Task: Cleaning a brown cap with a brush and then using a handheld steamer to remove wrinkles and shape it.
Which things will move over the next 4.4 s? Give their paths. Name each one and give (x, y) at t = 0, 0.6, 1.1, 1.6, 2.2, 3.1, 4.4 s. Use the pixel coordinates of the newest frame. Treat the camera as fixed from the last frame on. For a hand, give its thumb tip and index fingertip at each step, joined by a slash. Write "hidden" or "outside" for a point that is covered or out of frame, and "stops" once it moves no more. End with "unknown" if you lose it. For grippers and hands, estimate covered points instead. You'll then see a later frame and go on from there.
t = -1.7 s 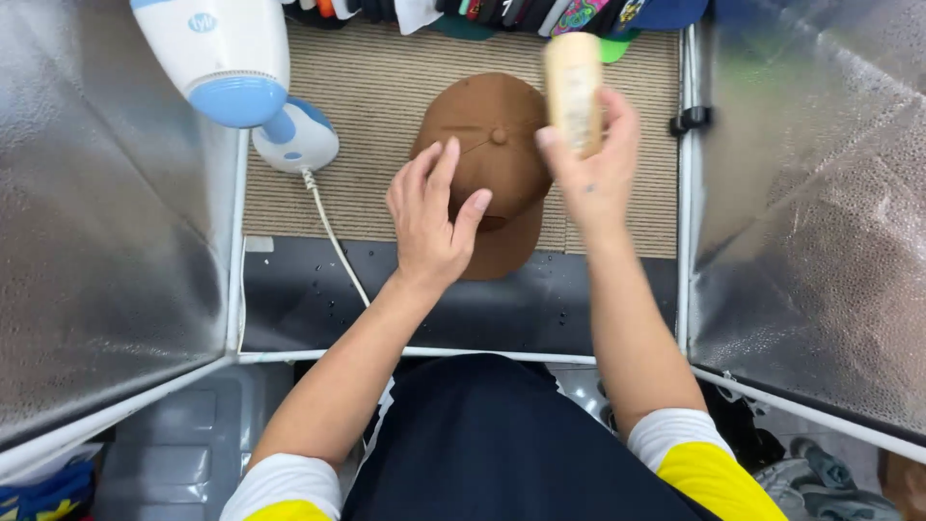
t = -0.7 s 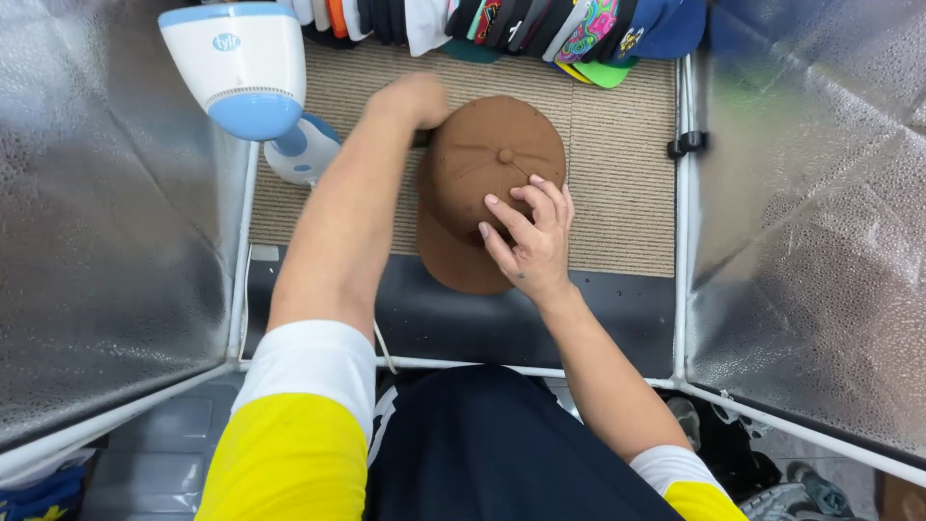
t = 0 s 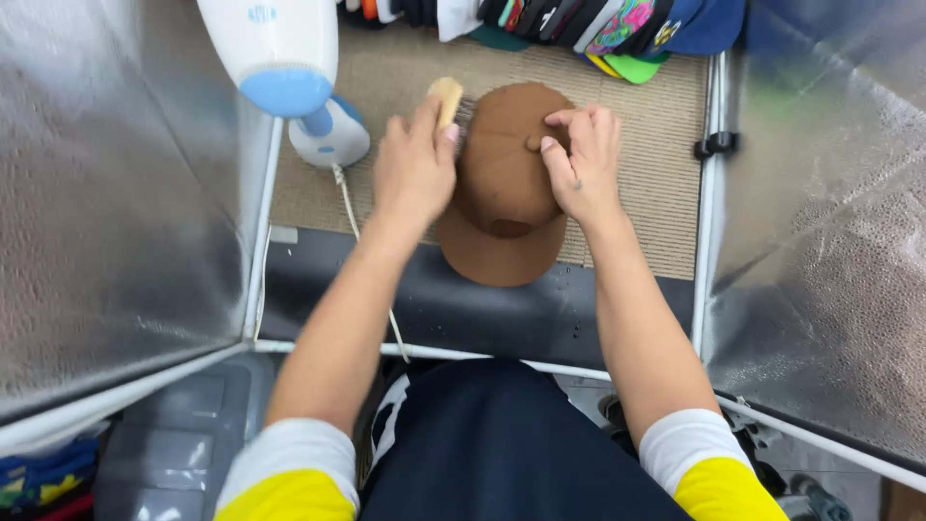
wooden bristle brush: (446, 119) (511, 108) (527, 102) (559, 88) (477, 130) (508, 149) (487, 251)
left hand: (449, 129)/(436, 98) (519, 133)/(510, 96) (530, 128)/(521, 96) (566, 89)/(553, 91) (472, 157)/(463, 124) (471, 241)/(457, 227) (444, 235)/(450, 234)
right hand: (549, 142)/(552, 120) (575, 122)/(567, 102) (580, 121)/(574, 106) (588, 133)/(576, 129) (590, 124)/(575, 127) (485, 174)/(487, 144) (480, 273)/(477, 244)

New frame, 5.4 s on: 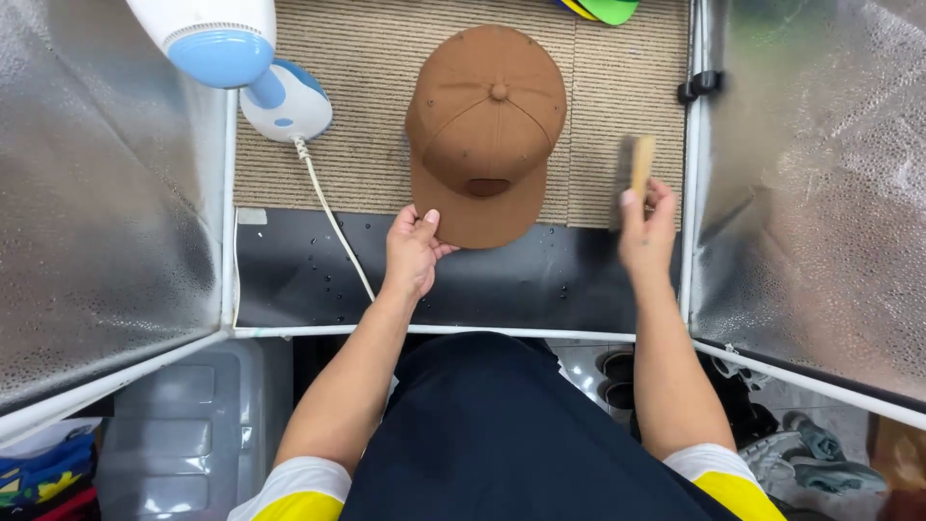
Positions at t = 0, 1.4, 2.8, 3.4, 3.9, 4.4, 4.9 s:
wooden bristle brush: (634, 182) (601, 205) stops
white and blue handheld steamer: (246, 65) (350, 29) outside outside (320, 126) (376, 206) (388, 225)
left hand: (432, 210)/(433, 208) (383, 51)/outside outside (443, 25)/(437, 9) (354, 136)/(345, 138) (401, 197)/(397, 192) (409, 215)/(405, 209)
right hand: (632, 193)/(653, 180) (470, 142)/(482, 111) (473, 147)/(487, 115) (481, 140)/(495, 124) (483, 78)/(517, 36) (495, 99)/(487, 44) (492, 99)/(482, 42)

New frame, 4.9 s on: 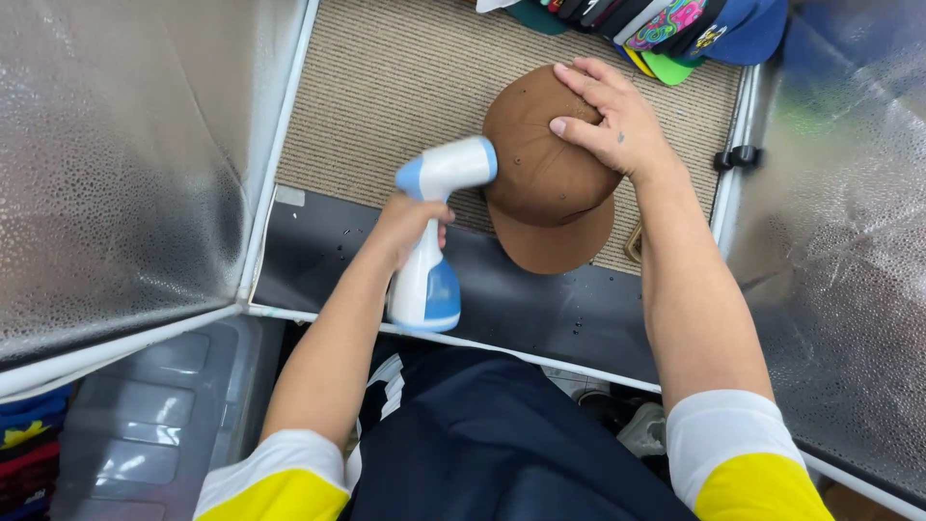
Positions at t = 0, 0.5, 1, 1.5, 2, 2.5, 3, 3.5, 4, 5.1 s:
brown baseball cap: (551, 165) (550, 166) (551, 167) (554, 168) (549, 174) (544, 165) (547, 165) (528, 179) (527, 177) (538, 175)
white and blue handheld steamer: (428, 224) (417, 191) (432, 260) (408, 213) (461, 95) (390, 158) (416, 163) (405, 253) (446, 215) (667, 261)
left hand: (450, 218)/(447, 212) (443, 188)/(439, 183) (453, 253)/(447, 253) (433, 207)/(424, 198) (485, 112)/(483, 71) (424, 167)/(416, 161) (445, 168)/(416, 132) (424, 260)/(390, 231) (469, 224)/(438, 184) (606, 146)/(588, 90)
right hand: (559, 125)/(559, 70) (559, 125)/(559, 73) (558, 123)/(560, 73) (570, 99)/(560, 72) (581, 90)/(560, 70) (579, 91)/(562, 70) (568, 102)/(567, 63) (532, 130)/(592, 96) (543, 113)/(578, 70) (647, 247)/(641, 250)

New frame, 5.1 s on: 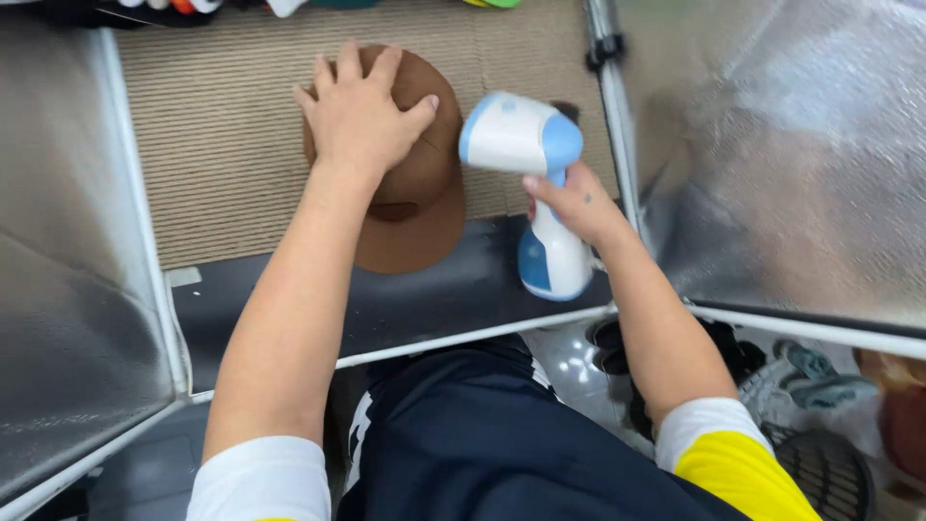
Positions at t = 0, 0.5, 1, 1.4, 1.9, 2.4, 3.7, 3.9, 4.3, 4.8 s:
brown baseball cap: (389, 156) (369, 154) (387, 170) (365, 151) (369, 157) stops
white and blue handheld steamer: (551, 185) (529, 205) (525, 222) (504, 215) (501, 237) (492, 235) (523, 218) (513, 162) (516, 214) (518, 110)
left hand: (435, 100)/(397, 51) (365, 93)/(359, 52) (408, 112)/(340, 60) (379, 88)/(345, 44) (383, 86)/(351, 46) (383, 85)/(350, 42) (384, 87)/(352, 48) (385, 87)/(353, 48) (380, 85)/(347, 45) (373, 77)/(340, 40)
right hand: (524, 181)/(527, 185) (503, 207)/(500, 197) (513, 198)/(515, 188) (493, 200)/(497, 190) (490, 198)/(492, 219) (487, 207)/(489, 225) (502, 183)/(502, 207) (495, 129)/(496, 166) (500, 183)/(502, 207) (463, 101)/(502, 52)

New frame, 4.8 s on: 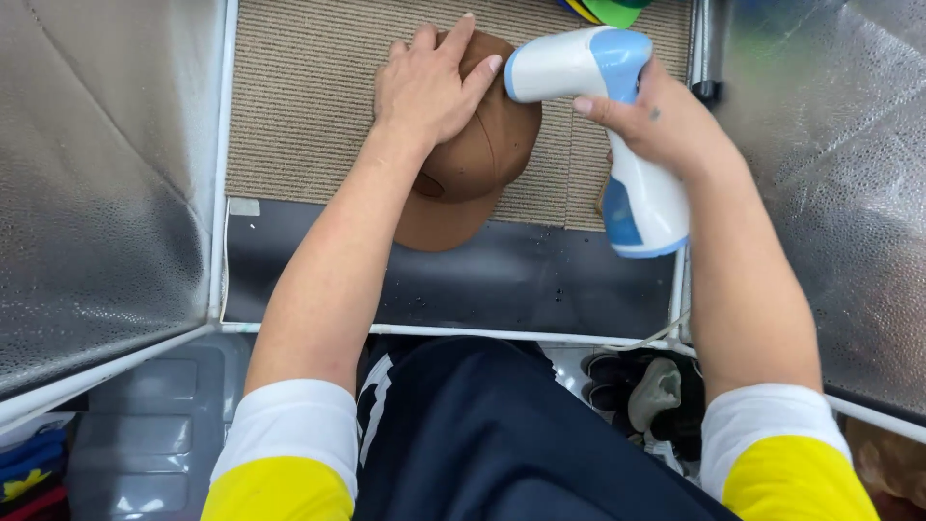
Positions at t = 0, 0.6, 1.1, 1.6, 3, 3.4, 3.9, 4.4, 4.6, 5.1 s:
brown baseball cap: (462, 136) (459, 133) (462, 140) (470, 119) (470, 113) (470, 113) (470, 113) (472, 122) stops
wooden bristle brush: (639, 164) (639, 164) (639, 164) (639, 164) (639, 164) (627, 173) (639, 94) (537, 13) outside outside
white and blue handheld steamer: (625, 127) (590, 182) (600, 234) (578, 210) (225, 51) (228, 56) (215, 55) stops
left hand: (494, 60)/(468, 18) (485, 50)/(461, 19) (402, 34)/(403, 56) (411, 173)/(417, 179) (294, 56)/(257, 36) (265, 62)/(245, 56) (424, 198)/(391, 188) (431, 211)/(421, 192) stops
right hand: (578, 106)/(621, 69) (556, 183)/(611, 126) (571, 225)/(630, 175) (546, 210)/(618, 170) (507, 106)/(526, 57) (618, 143)/(659, 123) (642, 138)/(651, 115) (541, 51)/(560, 17) (532, 50)/outside (512, 24)/outside

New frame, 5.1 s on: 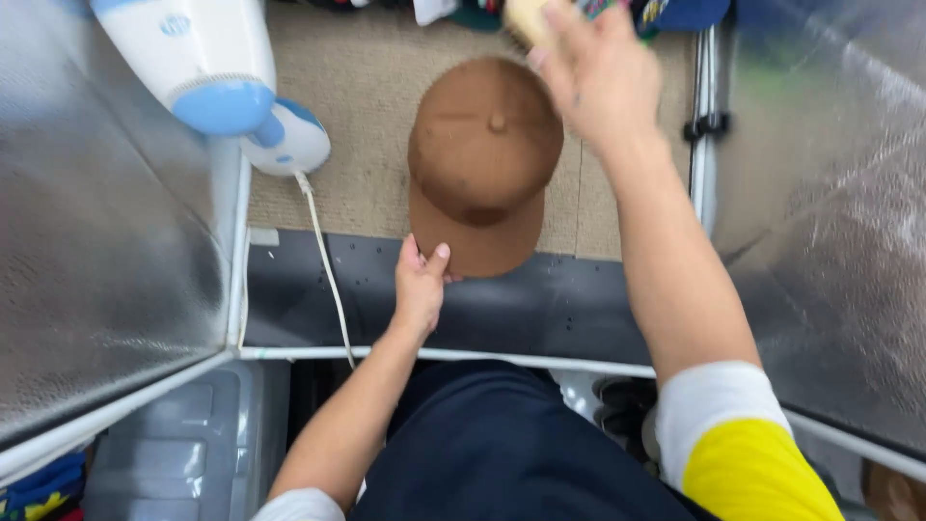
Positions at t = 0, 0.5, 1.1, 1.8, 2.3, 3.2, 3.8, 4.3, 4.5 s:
wooden bristle brush: (535, 25) (482, 39) (538, 44) (510, 107) (512, 97) (516, 80) (559, 84) (573, 203) (576, 200)
left hand: (446, 245)/(437, 229) (447, 249)/(439, 234) (448, 251)/(441, 239) (447, 254)/(439, 243) (448, 255)/(440, 244) (513, 192)/(499, 163) (512, 194)/(499, 165) (488, 98)/(482, 80) (486, 101)/(481, 83)
right hand: (527, 74)/(540, 34) (476, 82)/(489, 54) (525, 65)/(536, 34) (517, 127)/(512, 88) unknown

